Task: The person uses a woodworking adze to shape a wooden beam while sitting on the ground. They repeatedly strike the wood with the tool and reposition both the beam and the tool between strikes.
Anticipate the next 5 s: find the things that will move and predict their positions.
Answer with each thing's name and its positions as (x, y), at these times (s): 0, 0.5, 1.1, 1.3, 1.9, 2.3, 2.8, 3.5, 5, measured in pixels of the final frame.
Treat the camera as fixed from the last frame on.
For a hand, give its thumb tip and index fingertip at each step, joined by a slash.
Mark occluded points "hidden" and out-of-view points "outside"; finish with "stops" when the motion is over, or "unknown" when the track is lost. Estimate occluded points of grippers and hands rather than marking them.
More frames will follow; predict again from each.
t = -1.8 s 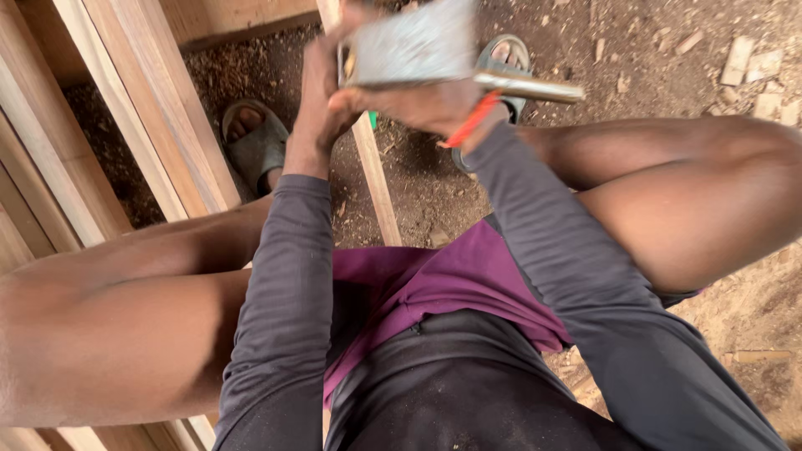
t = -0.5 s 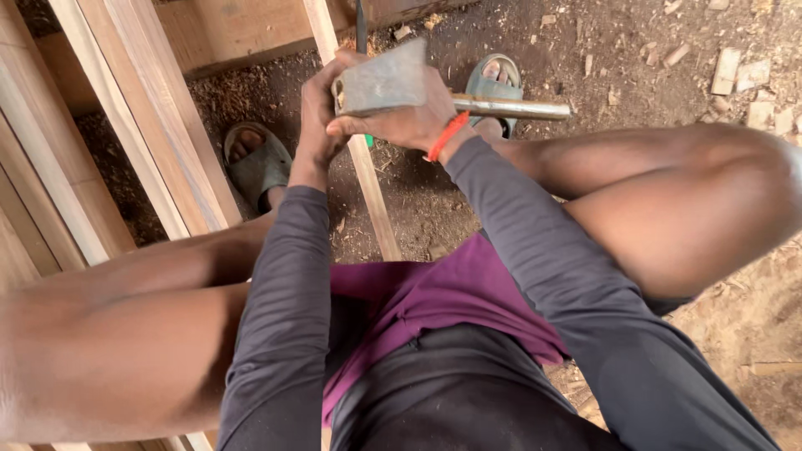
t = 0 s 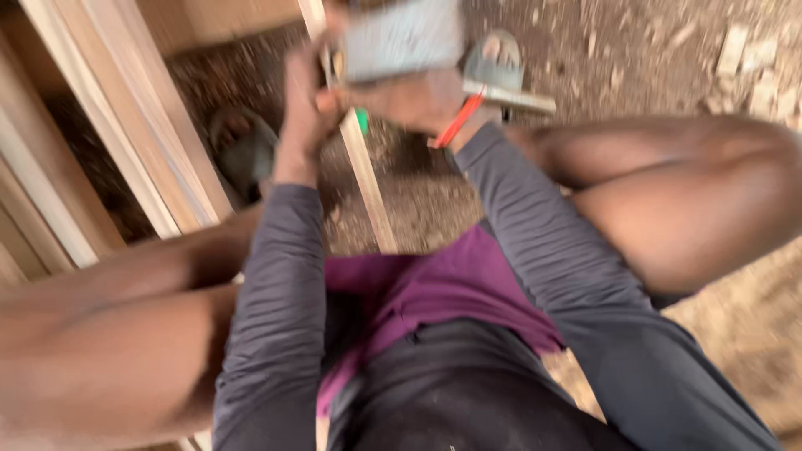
steel-headed adze with long handle: (407, 48) (405, 44) (379, 46) (391, 35) (378, 43) (367, 56) (390, 51) (367, 66) (362, 59)
left hand: (369, 81)/(341, 25) (341, 45)/(339, 29) (352, 71)/(344, 22) (343, 71)/(321, 4) (327, 56)/(323, 32) (332, 68)/(321, 53) (356, 65)/(304, 17) (330, 60)/(318, 51) (290, 53)/(273, 26)
right hand: (324, 109)/(332, 36) (329, 113)/(348, 51) (309, 116)/(317, 41) (310, 109)/(328, 55) (315, 118)/(310, 11) (304, 136)/(307, 32) (305, 119)/(299, 4) (307, 128)/(296, 27) (288, 129)/(284, 14)

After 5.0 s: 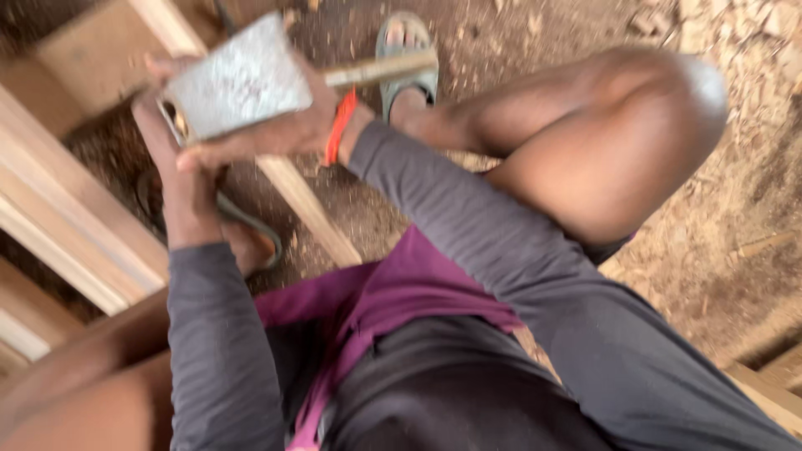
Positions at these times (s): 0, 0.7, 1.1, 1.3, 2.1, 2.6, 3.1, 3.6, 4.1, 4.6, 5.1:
steel-headed adze with long handle: (248, 83) (234, 91) (259, 63) (266, 69) (244, 81) (263, 95) (254, 71) (251, 72) (259, 76) (250, 73) (263, 87)
left hand: (187, 90)/(165, 65) (179, 69)/(186, 77) (222, 90)/(206, 64) (228, 66)/(209, 53) (194, 81)/(207, 90) (217, 85)/(207, 79) (209, 81)/(203, 69) (205, 81)/(218, 84) (210, 79)/(208, 71) (215, 77)/(225, 80) (238, 98)/(246, 94)
right hand: (191, 176)/(144, 61) (207, 176)/(167, 67) (216, 161)/(187, 45) (198, 164)/(162, 47) (217, 181)/(191, 71) (205, 177)/(172, 86) (210, 172)/(175, 62) (214, 169)/(170, 56) (220, 175)/(183, 67) (217, 172)/(181, 70) (231, 172)/(209, 84)

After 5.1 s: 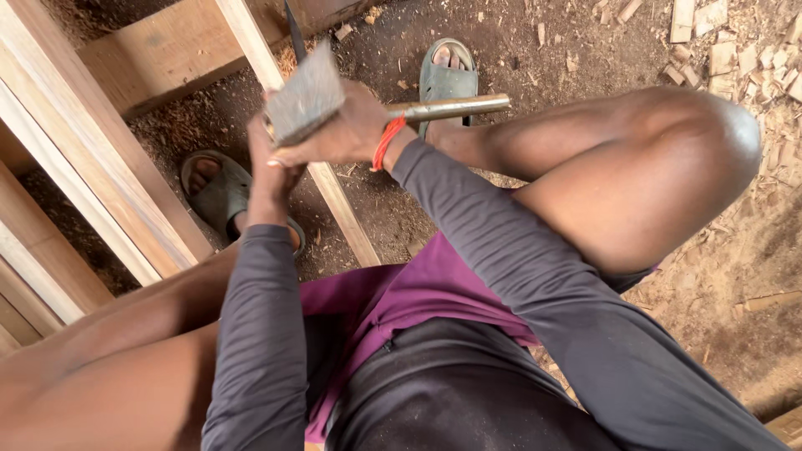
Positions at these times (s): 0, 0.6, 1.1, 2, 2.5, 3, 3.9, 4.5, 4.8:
steel-headed adze with long handle: (313, 100) (411, 71) (428, 60) (392, 36) (338, 111) (320, 108) (347, 86) (345, 82) (331, 89)
wooden-handled chisel with green band: hidden (296, 114) (254, 101) (285, 101) hidden hidden hidden hidden hidden
left hand: (287, 108)/(292, 104) (334, 107)/(312, 107) (309, 87)/(281, 84) (328, 89)/(306, 97) (285, 160)/(296, 130) (278, 122)/(283, 104) (300, 143)/(275, 121) (295, 109)/(286, 95) (300, 106)/(300, 108)
right hand: (274, 173)/(265, 92) (346, 81)/(352, 22) (355, 60)/(375, 5) (315, 105)/outside (282, 179)/(272, 95) (268, 167)/(266, 131) (280, 179)/(269, 98) (281, 169)/(266, 88) (268, 158)/(253, 68)

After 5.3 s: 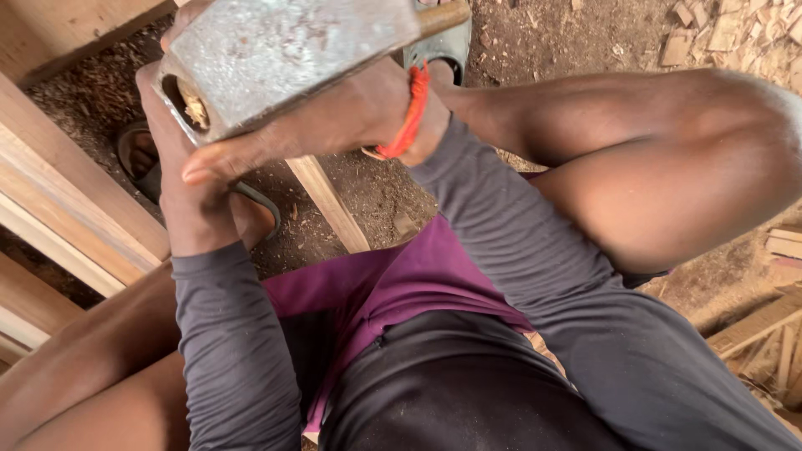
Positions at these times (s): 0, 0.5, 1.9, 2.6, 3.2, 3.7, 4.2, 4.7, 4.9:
steel-headed adze with long handle: (294, 53) (319, 91) (258, 69) (272, 57) (278, 62) (279, 65) (261, 74) (266, 87) (274, 55)
left hand: (224, 98)/(201, 66) (253, 127)/(197, 105) (175, 85)/(151, 65) (194, 101)/(155, 55) (209, 82)/(174, 55) (198, 55)/(194, 47) (174, 83)/(190, 69) (182, 71)/(220, 59) (167, 89)/(189, 71)
right hand: (237, 164)/(202, 83) (271, 198)/(214, 97) (227, 170)/(160, 54) (230, 163)/(179, 57) (221, 168)/(164, 64) (212, 171)/(145, 57) (221, 185)/(174, 77) (232, 184)/(188, 89) (239, 174)/(190, 69)

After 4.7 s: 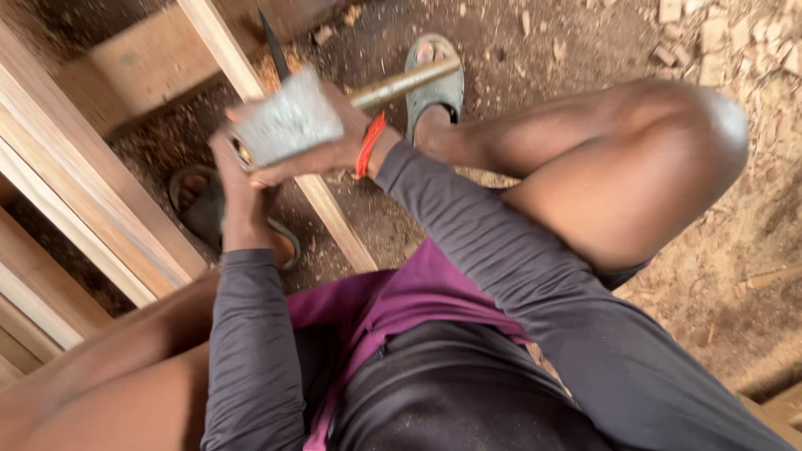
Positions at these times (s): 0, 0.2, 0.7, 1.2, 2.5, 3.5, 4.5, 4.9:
steel-headed adze with long handle: (296, 120) (304, 94) (377, 76) (408, 56) (311, 57) (317, 61) (337, 83) (326, 82)
wooden-handled chisel with green band: hidden hidden (220, 104) (201, 81) (254, 93) (254, 96) (260, 81) (262, 89)
left hand: (230, 110)/(261, 102) (217, 123)/(235, 111) (269, 87)/(241, 92) (235, 69)/(176, 57) (303, 100)/(237, 41) (296, 89)/(245, 38) (307, 98)/(264, 53) (301, 94)/(250, 51)
right hand: (260, 198)/(233, 121) (267, 188)/(237, 104) (308, 118)/(297, 33) (343, 73)/(343, 26) (261, 157)/(230, 67) (257, 145)/(227, 72) (260, 148)/(239, 84) (259, 151)/(246, 81)

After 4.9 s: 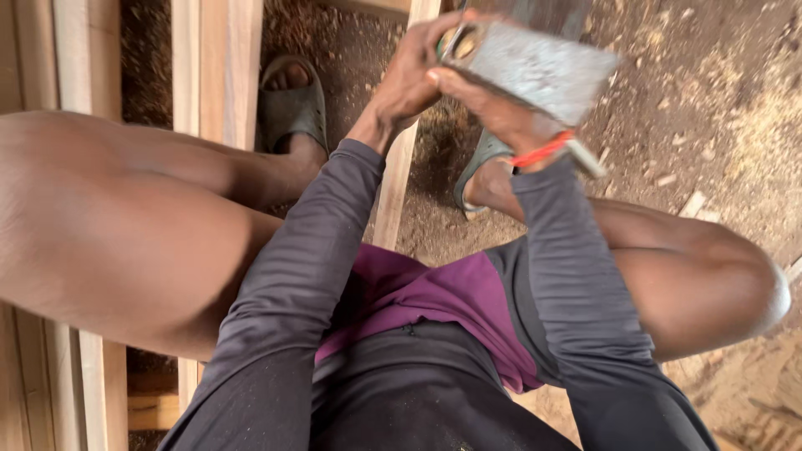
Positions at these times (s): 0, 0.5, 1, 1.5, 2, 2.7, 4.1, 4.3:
steel-headed adze with long handle: (534, 70) (545, 56) (538, 58) (549, 64) (561, 52) (556, 54) (542, 54) (536, 57)
left hand: (470, 70)/(464, 13) (483, 54)/outside (464, 60)/(454, 2) (474, 71)/(478, 10) (464, 56)/(465, 7) (474, 66)/(471, 15) (474, 64)/(481, 35) (466, 71)/(474, 45)
right hand: (443, 78)/(466, 27) (439, 67)/(468, 3) (435, 71)/(452, 32) (449, 78)/(467, 38) (450, 75)/(466, 39) (444, 61)/(469, 2) (438, 71)/(453, 38) (435, 73)/(446, 55)

